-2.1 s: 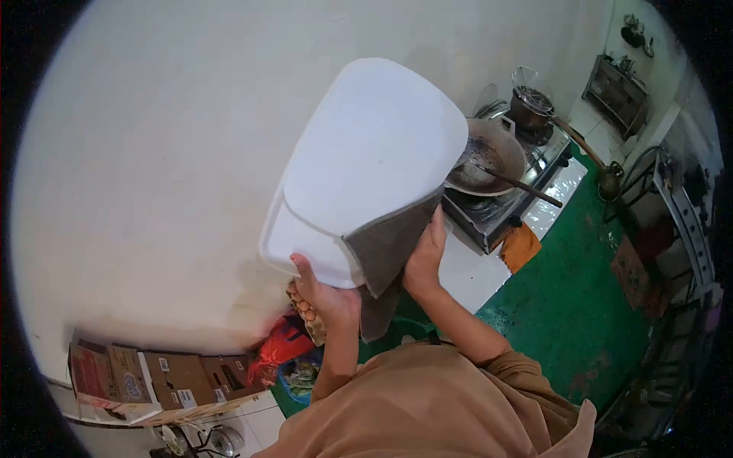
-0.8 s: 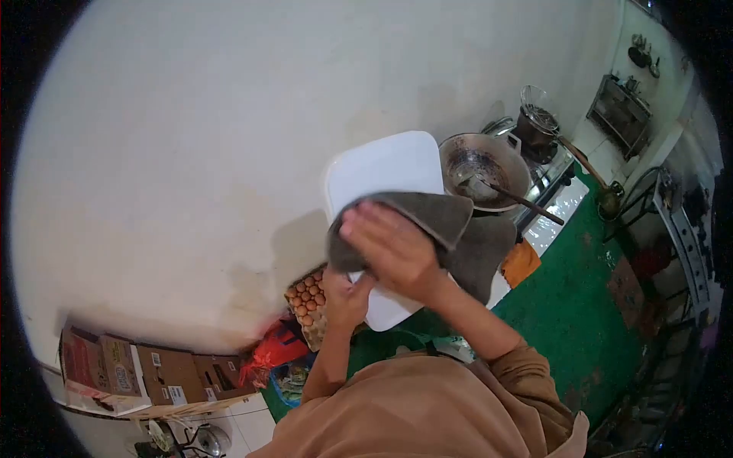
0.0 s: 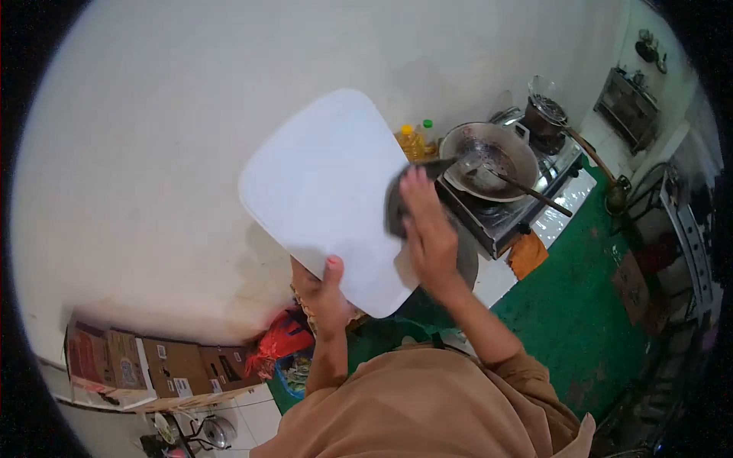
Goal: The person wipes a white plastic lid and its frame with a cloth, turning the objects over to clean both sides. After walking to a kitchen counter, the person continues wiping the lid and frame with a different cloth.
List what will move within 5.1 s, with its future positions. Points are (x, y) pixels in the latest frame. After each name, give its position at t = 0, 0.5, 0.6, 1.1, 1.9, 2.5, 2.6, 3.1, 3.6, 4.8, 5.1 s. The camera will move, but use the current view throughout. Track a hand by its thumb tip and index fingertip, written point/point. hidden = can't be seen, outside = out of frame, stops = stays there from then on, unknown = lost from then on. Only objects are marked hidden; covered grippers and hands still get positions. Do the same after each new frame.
white plastic hinged lid with frame: (334, 200) (336, 198) (341, 199) (319, 197) (328, 202) (383, 220) (397, 236) (396, 248) (407, 255) (389, 250) (375, 249)
dark grey cloth: (418, 218) (441, 237) (462, 215) (404, 252) (413, 312) (411, 314) (410, 313) (414, 330) (536, 241) (473, 259) (488, 252)
left hand: (336, 255)/(316, 230) (299, 248)/(307, 218) (297, 254)/(316, 225) (274, 256)/(291, 223) (262, 257)/(276, 217) (354, 294)/(336, 257) (368, 307)/(354, 261) (350, 277)/(349, 270) (380, 287)/(379, 286) (347, 301)/(340, 285) (347, 301)/(346, 300)
right hand: (404, 218)/(403, 182) (472, 161)/(463, 140) (393, 176)/(392, 137) (385, 308)/(373, 302) (431, 262)/(416, 257) (411, 260)/(403, 252) (412, 256)/(400, 252) (479, 234)/(471, 230) (450, 204)/(458, 193) (403, 313)/(389, 304) (418, 258)/(403, 242)

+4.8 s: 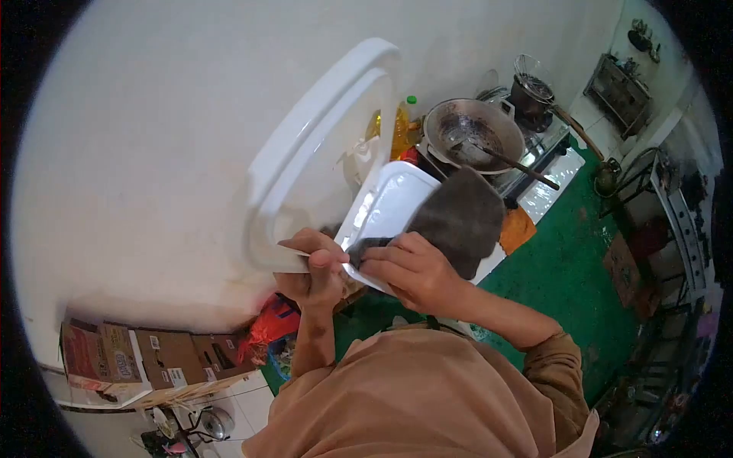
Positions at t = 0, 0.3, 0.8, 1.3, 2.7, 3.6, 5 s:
white plastic hinged lid with frame: (366, 206) (353, 207) (348, 200) (308, 192) (320, 183) (304, 184) (299, 199)
dark grey cloth: (456, 220) (470, 213) (463, 195) (421, 219) (419, 243) (402, 236) (451, 234)
left hand: (324, 257)/(319, 246) (325, 259)/(326, 262) (310, 256)/(311, 251) (255, 265)/(266, 263) (286, 257)/(290, 245) (264, 251)/(275, 248) (230, 298)/(246, 278)
right hand: (386, 278)/(371, 267) (400, 222)/(383, 204) (404, 193)/(387, 169) (428, 215)/(416, 196) (414, 198)/(402, 176) (411, 217)/(391, 199) (462, 205)/(448, 191)

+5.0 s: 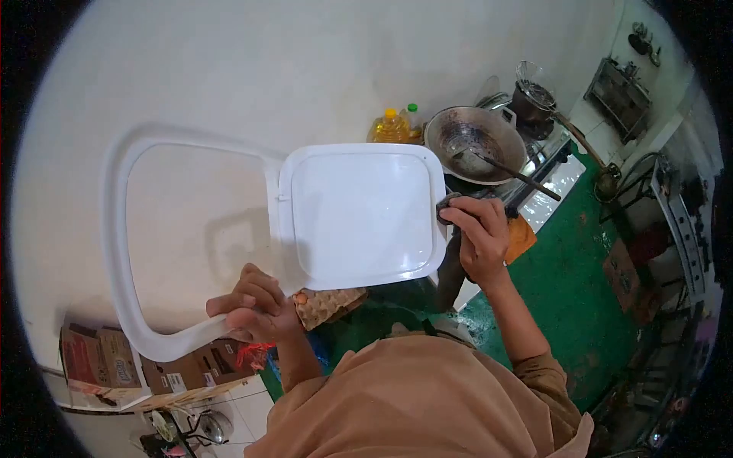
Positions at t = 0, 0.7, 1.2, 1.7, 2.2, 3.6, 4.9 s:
white plastic hinged lid with frame: (298, 220) (311, 234) (338, 243) (309, 234) (282, 217) (282, 216) (337, 222)
dark grey cloth: (451, 252) (458, 248) (387, 187) (412, 201) (442, 256) (405, 263) (454, 264)
left hand: (231, 321)/(245, 299) (236, 322)/(247, 299) (259, 314)/(265, 290) (215, 308)/(232, 288) (188, 299)/(210, 280) (236, 287)/(245, 279) (299, 255)/(299, 246)
right hand: (463, 222)/(450, 209) (444, 200)/(434, 191) (403, 190)/(376, 184) (438, 222)/(420, 212) (440, 218)/(424, 210) (402, 241)/(389, 235) (476, 215)/(486, 201)

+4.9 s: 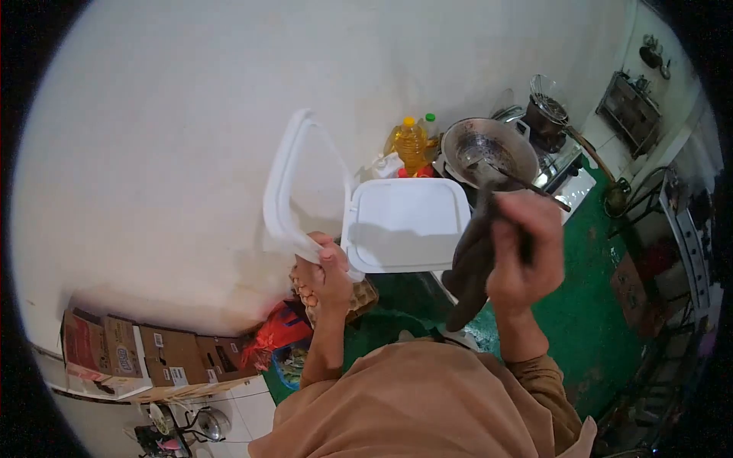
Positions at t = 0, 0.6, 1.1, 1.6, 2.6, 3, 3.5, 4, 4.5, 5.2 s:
white plastic hinged lid with frame: (361, 220) (375, 247) (392, 275) (392, 281) (395, 273) (394, 274) (385, 289) (341, 217) (361, 207) (391, 267)
dark grey cloth: (475, 258) (495, 250) (460, 283) (460, 310) (464, 276) (469, 302) (458, 310) (438, 253) (442, 243) (430, 227)
left hand: (323, 249)/(322, 242) (343, 247)/(341, 250) (373, 279)/(367, 281) (354, 268)/(363, 275) (365, 280)/(371, 284) (372, 261)/(376, 279) (350, 247)/(370, 248) (341, 229)/(357, 231) (352, 241)/(366, 239) (345, 295)/(359, 295)
right hand: (495, 213)/(505, 200) (518, 149)/(513, 131) (420, 181)/(398, 167) (418, 216)/(408, 198) (425, 151)/(431, 137) (403, 185)/(397, 174) (371, 253)/(367, 238) (377, 281)/(372, 275) (373, 260)/(358, 245) (419, 176)/(412, 171)

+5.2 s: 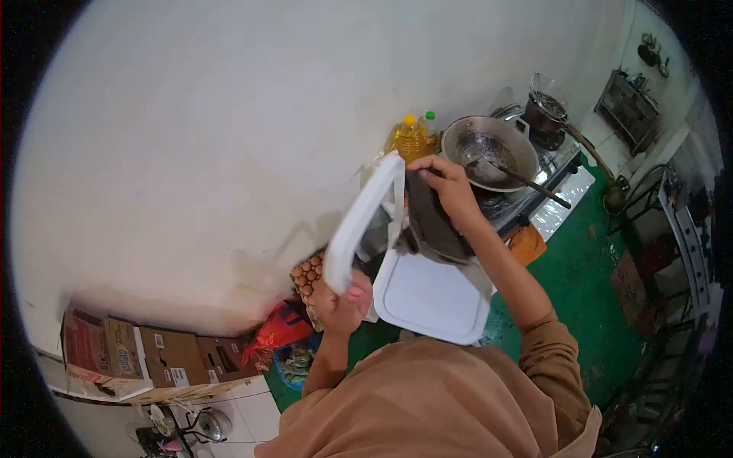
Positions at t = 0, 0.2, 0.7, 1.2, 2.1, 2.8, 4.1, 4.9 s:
white plastic hinged lid with frame: (395, 263) (396, 259) (404, 243) (402, 232) (410, 209) (443, 199) (459, 188) (419, 178)
dark grey cloth: (433, 223) (433, 234) (449, 234) (512, 170) (484, 227) (412, 222) (412, 261) (392, 276)
left hand: (350, 291)/(363, 292) (322, 291)/(347, 282) (335, 243)/(330, 222) (307, 241)/(316, 248) (351, 270)/(358, 267) (345, 251)/(347, 235) (342, 270)/(356, 257) (306, 250)/(319, 255)
right hand: (422, 173)/(414, 168) (405, 186)/(397, 180) (394, 206)/(394, 185) (547, 112)/(547, 105) (429, 187)/(432, 171) (357, 261)/(355, 243) (433, 217)/(437, 212) (397, 274)/(392, 272)

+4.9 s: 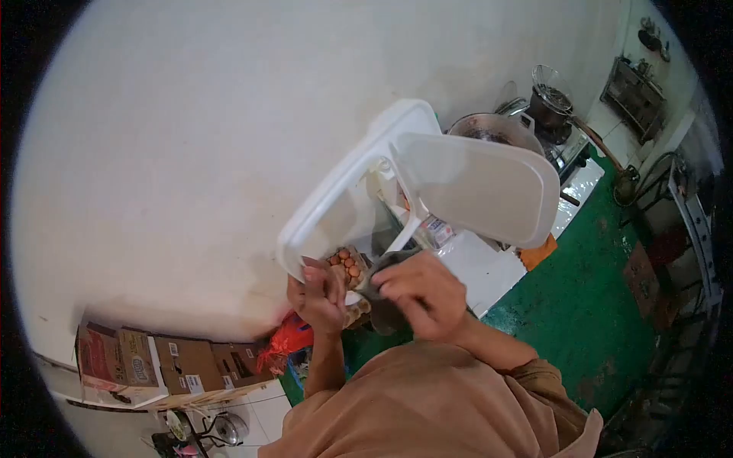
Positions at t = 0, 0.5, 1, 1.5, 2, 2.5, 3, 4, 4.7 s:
white plastic hinged lid with frame: (415, 189) (369, 213) (382, 221) (375, 254) (377, 251) (374, 250) (366, 248) (354, 241) (360, 241)
dark grey cloth: (387, 292) (431, 305) (453, 295) (459, 302) (456, 267) (437, 270) (437, 281) (442, 274) (437, 232)
left hand: (304, 266)/(317, 270) (349, 300)/(327, 286) (325, 262)/(302, 222) (301, 237)/(297, 202) (353, 282)/(317, 250) (360, 298)/(328, 255) (346, 287)/(310, 247) (331, 288)/(297, 246) (336, 282)/(306, 243)
right hand: (392, 290)/(386, 289) (411, 243)/(405, 231) (430, 234)/(422, 213) (431, 265)/(427, 247) (462, 217)/(462, 209) (433, 236)/(420, 223) (430, 229)/(416, 215) (423, 214)/(410, 212) (439, 198)/(431, 189)

